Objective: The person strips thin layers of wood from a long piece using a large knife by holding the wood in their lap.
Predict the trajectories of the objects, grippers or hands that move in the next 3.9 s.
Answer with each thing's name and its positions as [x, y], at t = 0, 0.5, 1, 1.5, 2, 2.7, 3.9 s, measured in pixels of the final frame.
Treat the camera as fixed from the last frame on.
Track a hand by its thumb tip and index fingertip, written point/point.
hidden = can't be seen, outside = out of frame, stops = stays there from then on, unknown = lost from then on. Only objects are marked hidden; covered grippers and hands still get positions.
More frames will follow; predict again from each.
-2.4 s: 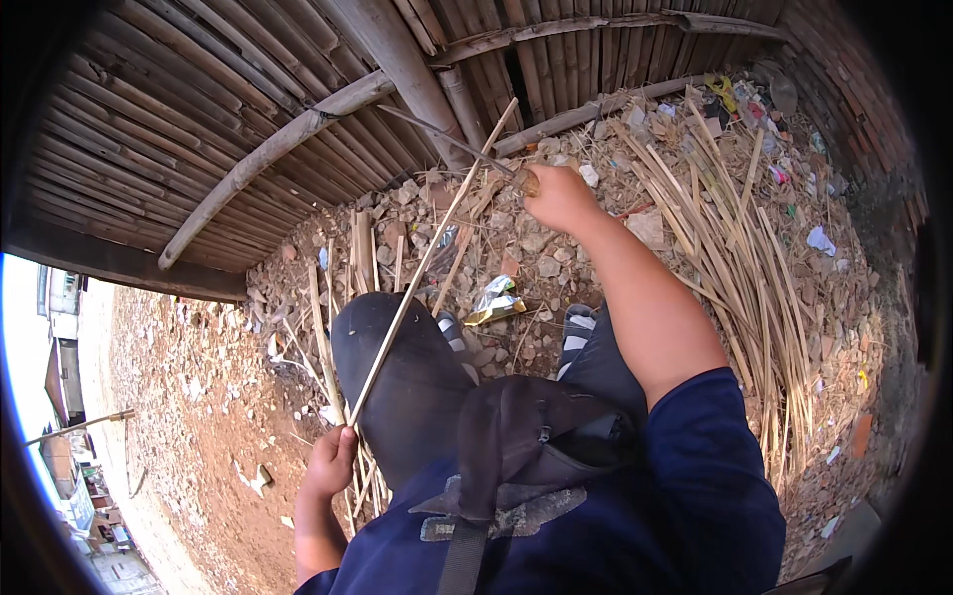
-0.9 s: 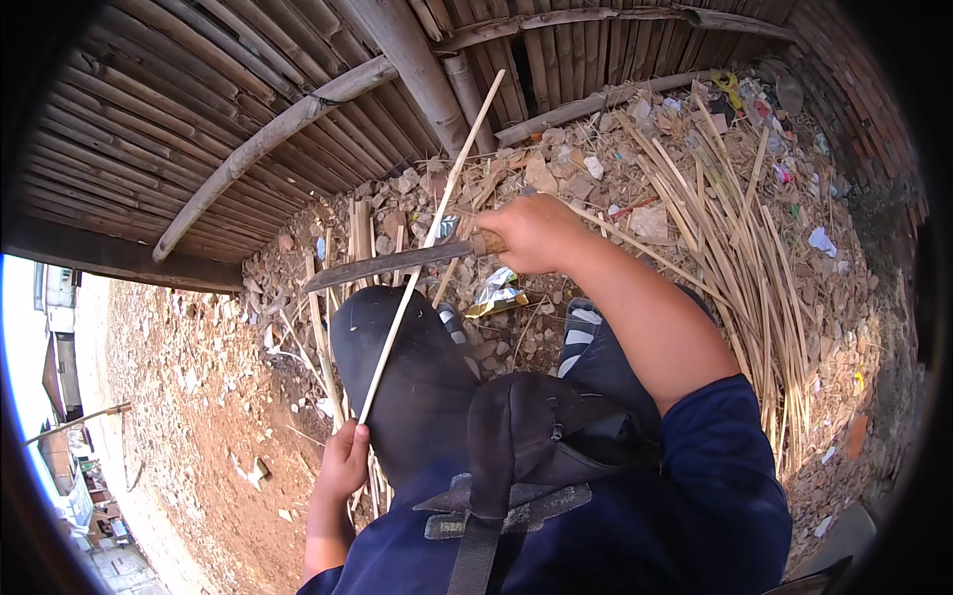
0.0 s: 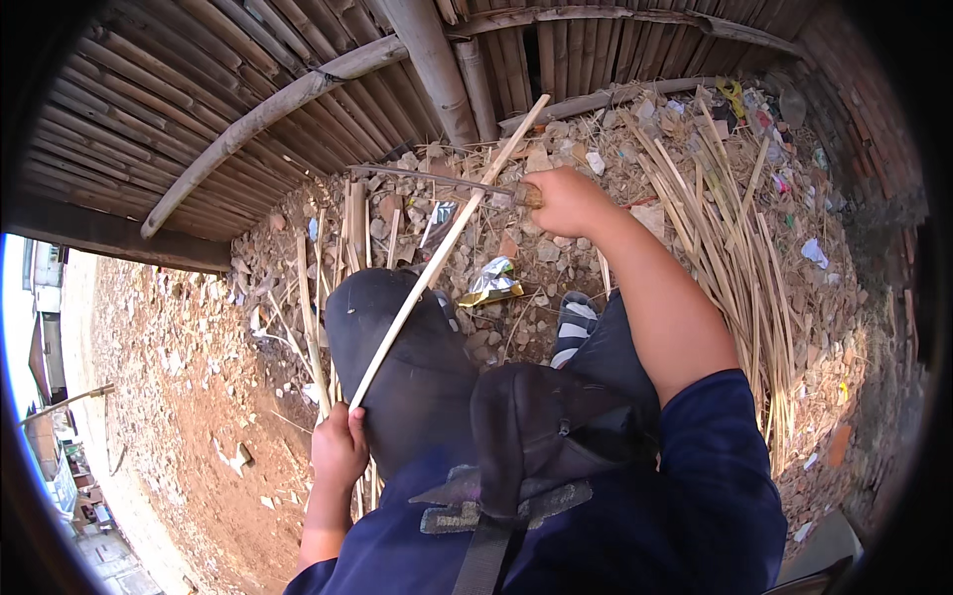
large knife with wooden handle: [454, 181] [452, 159] [419, 217] [461, 162] [459, 184] [430, 193] [429, 206]
long thin bamboo strip: [435, 265] [421, 254] [433, 255] [434, 260] [434, 265] [430, 232] [407, 259]
left hand: [359, 406]/[350, 425] [351, 405]/[345, 421] [355, 405]/[345, 421] [357, 396]/[348, 412] [355, 395]/[344, 410] [353, 397]/[345, 411] [348, 397]/[342, 396]
right hand: [537, 218]/[523, 197] [533, 201]/[523, 171] [522, 224]/[506, 202] [537, 201]/[522, 181] [545, 210]/[533, 193] [528, 208]/[520, 183] [530, 222]/[504, 197]

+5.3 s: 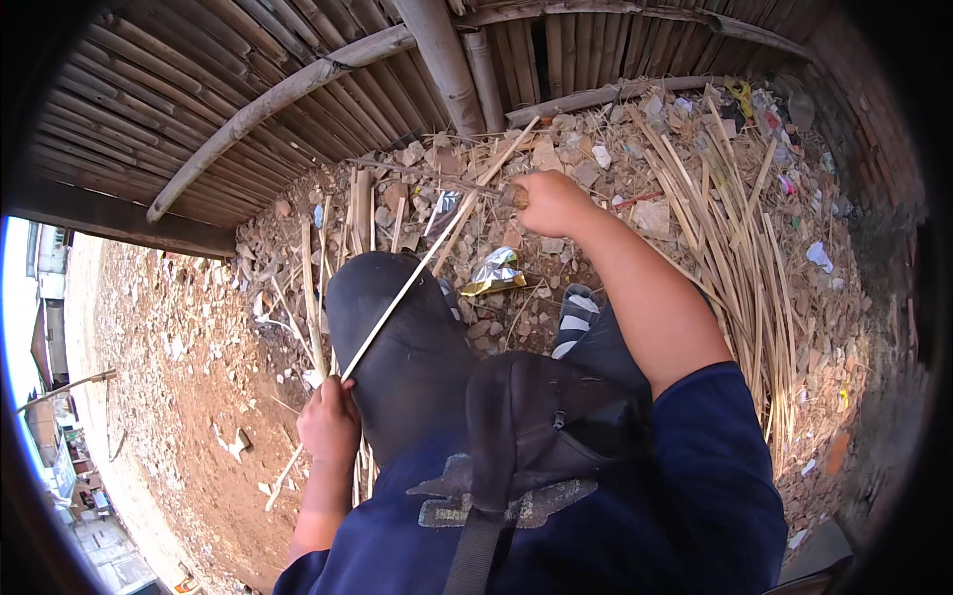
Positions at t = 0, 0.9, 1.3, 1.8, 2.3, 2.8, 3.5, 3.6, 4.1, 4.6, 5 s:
large knife with wooden handle: [447, 181] [433, 198] [422, 205] [434, 194] [483, 134] [431, 174] [423, 177] [410, 197] [411, 215] [458, 144] [443, 203]
long thin bamboo strip: [399, 296] [404, 287] [403, 277] [408, 278] [402, 280] [418, 238] [412, 260] [410, 257] [412, 242] [413, 250] [411, 273]
left hand: [346, 382]/[335, 391] [346, 380]/[337, 388] [348, 376]/[339, 383] [345, 371]/[336, 380] [347, 369]/[337, 376] [357, 379]/[343, 390] [357, 379]/[353, 399] [352, 382]/[351, 401] [358, 382]/[352, 400] [352, 372]/[346, 392] [356, 377]/[346, 394]
right hand: [525, 218]/[510, 196] [526, 219]/[508, 197] [521, 222]/[504, 202] [530, 211]/[520, 191] [548, 188]/[544, 174] [524, 207]/[513, 176] [501, 216]/[494, 197] [492, 223]/[486, 204] [513, 224]/[498, 203] [524, 189]/[516, 170] [525, 221]/[516, 209]

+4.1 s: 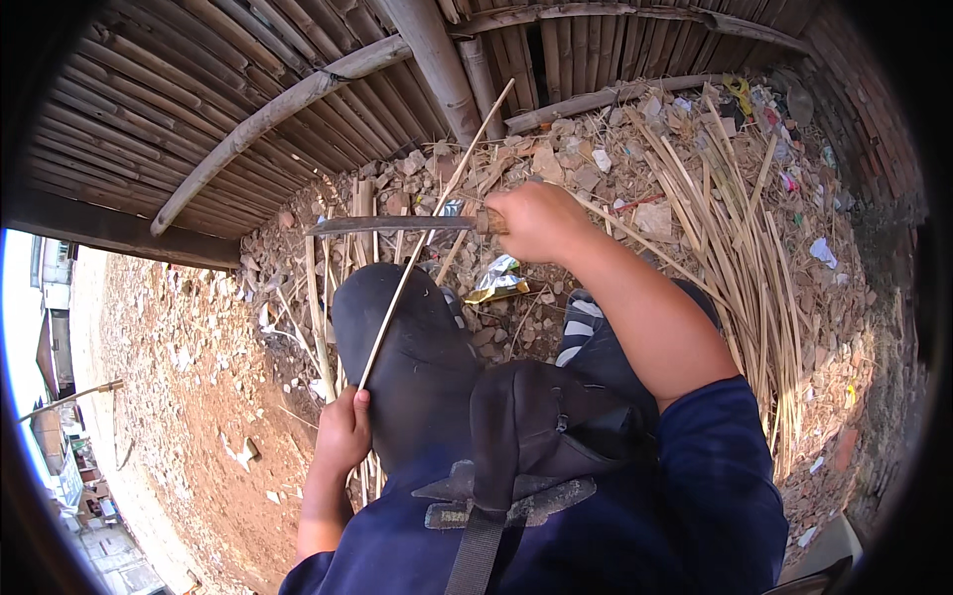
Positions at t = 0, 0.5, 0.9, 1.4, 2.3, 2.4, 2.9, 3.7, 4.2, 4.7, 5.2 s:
large knife with wooden handle: [417, 223] [463, 152] [449, 211] [452, 175] [432, 187] [436, 187] [433, 191] [423, 214] [452, 170] [429, 198] [466, 154]
long thin bamboo strip: [418, 250] [419, 258] [418, 282] [428, 271] [414, 256] [409, 247] [414, 260] [398, 301] [409, 285] [410, 280] [414, 276]
left hand: [365, 389]/[359, 407] [359, 380]/[354, 400] [363, 384]/[353, 401] [361, 384]/[355, 404] [358, 404]/[359, 412] [360, 398]/[357, 405] [356, 393]/[349, 406] [350, 398]/[340, 406] [351, 389]/[342, 399] [351, 391]/[342, 404] [354, 385]/[346, 396]
right hand: [518, 232]/[503, 211] [528, 196]/[521, 178] [530, 228]/[521, 216] [534, 210]/[522, 189] [525, 217]/[515, 196] [526, 215]/[515, 194] [518, 219]/[507, 195] [521, 232]/[506, 206] [529, 214]/[517, 184] [526, 223]/[509, 203] [537, 205]/[530, 179]

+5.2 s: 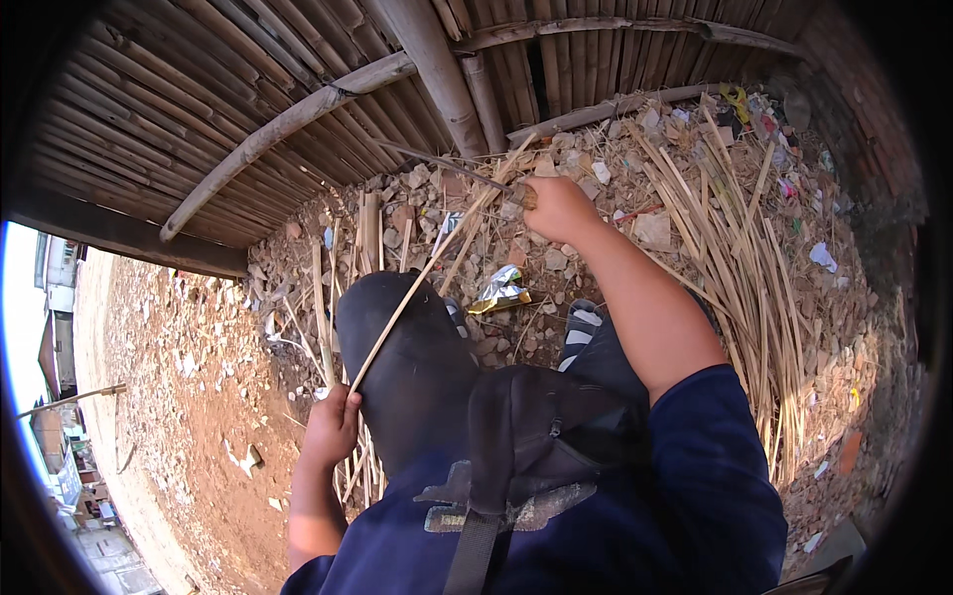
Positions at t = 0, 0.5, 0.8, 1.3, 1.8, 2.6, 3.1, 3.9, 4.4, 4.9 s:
large knife with wooden handle: [462, 170] [433, 192] [469, 180] [430, 202] [406, 259] [430, 213] [414, 227] [461, 159] [429, 211] [441, 197]
long thin bamboo strip: [414, 287] [404, 295] [407, 304] [411, 281] [412, 284] [400, 304] [404, 302] [414, 287] [409, 288] [403, 293]
left hand: [356, 393]/[349, 404] [350, 398]/[340, 410] [347, 395]/[337, 407] [351, 391]/[347, 409] [362, 380]/[361, 397] [367, 374]/[359, 388] [366, 377]/[357, 390] [363, 374]/[357, 386] [362, 374]/[355, 390] [359, 374]/[350, 390]
right hand: [530, 217]/[523, 192] [518, 226]/[507, 203] [543, 213]/[538, 198] [517, 230]/[507, 215] [491, 265]/[481, 249] [507, 239]/[495, 220] [500, 240]/[487, 220] [529, 207]/[522, 193] [511, 236]/[499, 216] [519, 222]/[511, 207]

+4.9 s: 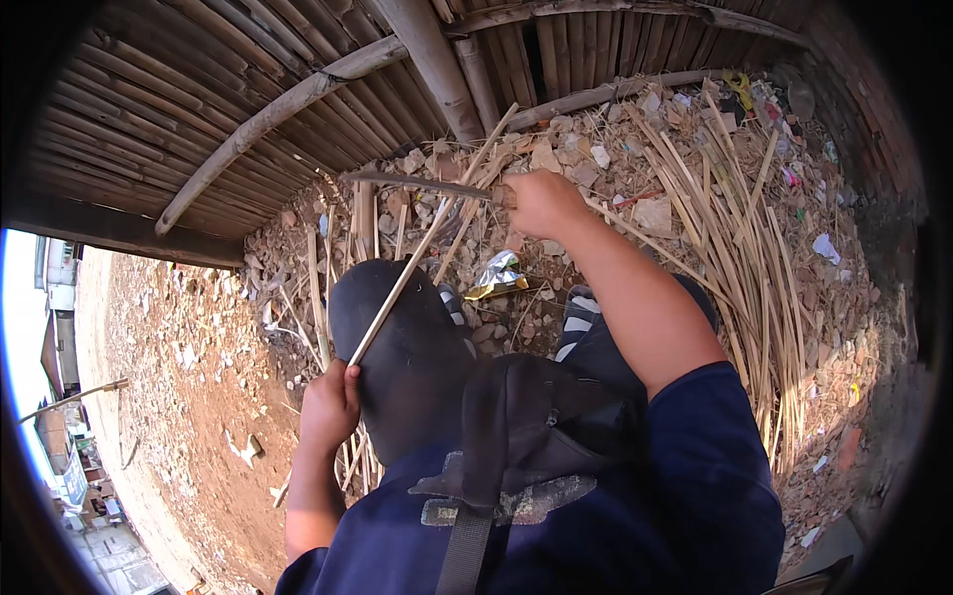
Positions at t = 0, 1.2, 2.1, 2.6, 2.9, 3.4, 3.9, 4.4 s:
large knife with wooden handle: [438, 186] [425, 221] [460, 162] [476, 137] [505, 127] [537, 71] [514, 76] [608, 59]
long thin bamboo strip: [399, 284] [410, 280] [395, 303] [397, 302] [392, 307] [405, 272] [438, 272] [452, 264]
left hand: [354, 366]/[345, 382] [348, 393]/[348, 410] [342, 405]/[339, 420] [337, 403]/[332, 420] [330, 411]/[329, 429] [338, 408]/[340, 429] [362, 394]/[360, 410] [358, 438]/[352, 450]
right hand: [518, 211]/[510, 196] [519, 228]/[503, 210] [539, 193]/[530, 174] [547, 188]/[542, 167] [564, 178]/[563, 161] [551, 148]/[558, 130] [511, 159]/[516, 156] [579, 113]/[589, 111]

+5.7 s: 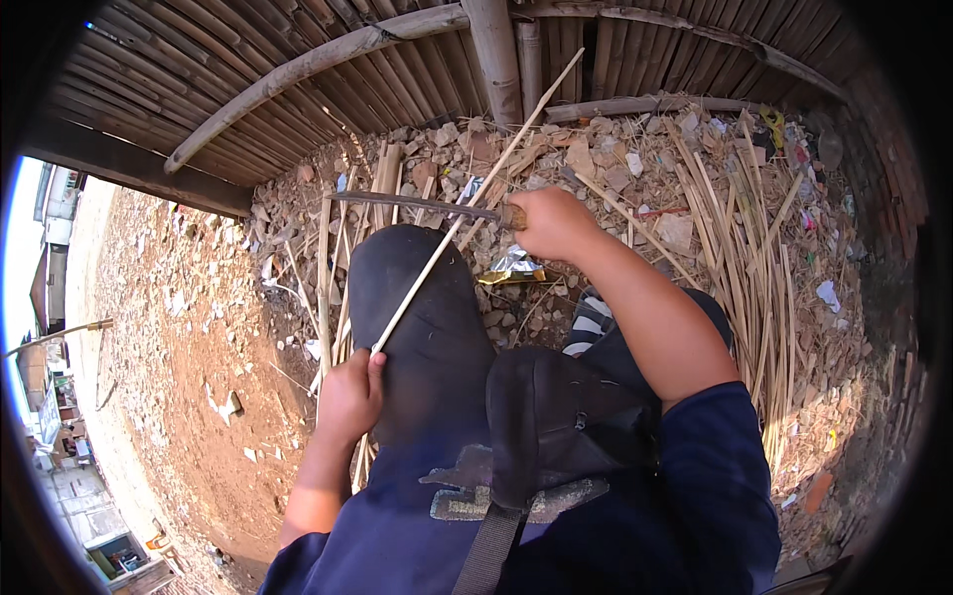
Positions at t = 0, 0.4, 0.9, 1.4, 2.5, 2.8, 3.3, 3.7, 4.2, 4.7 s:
large knife with wooden handle: [438, 205] [430, 201] [437, 203] [452, 198] [445, 206] [437, 214] [462, 176] [485, 150] [488, 138] [443, 231]
long thin bamboo strip: [457, 223] [459, 213] [462, 210] [470, 204] [479, 208] [474, 208] [478, 202] [481, 204] [482, 197] [482, 210]
right hand: [525, 236]/[514, 216] [520, 233]/[513, 217] [524, 228]/[517, 211] [540, 230]/[533, 211] [536, 234]/[528, 210] [535, 225]/[530, 205] [553, 212]/[548, 185] [570, 195]/[564, 174] [566, 192]/[562, 167] [541, 232]/[526, 211]

